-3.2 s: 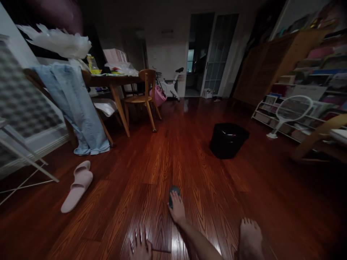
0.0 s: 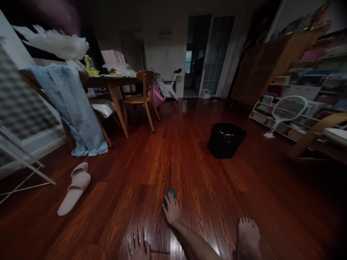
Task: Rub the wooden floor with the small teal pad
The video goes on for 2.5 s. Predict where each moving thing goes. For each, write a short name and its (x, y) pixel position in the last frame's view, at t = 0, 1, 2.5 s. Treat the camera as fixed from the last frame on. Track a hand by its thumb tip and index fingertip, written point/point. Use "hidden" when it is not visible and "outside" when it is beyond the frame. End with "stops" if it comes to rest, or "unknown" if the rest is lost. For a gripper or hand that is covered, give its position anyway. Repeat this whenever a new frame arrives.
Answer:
small teal pad: (170, 198) (164, 201) (186, 199)
right hand: (163, 203)/(165, 196) (157, 211)/(158, 201) (177, 205)/(181, 195)

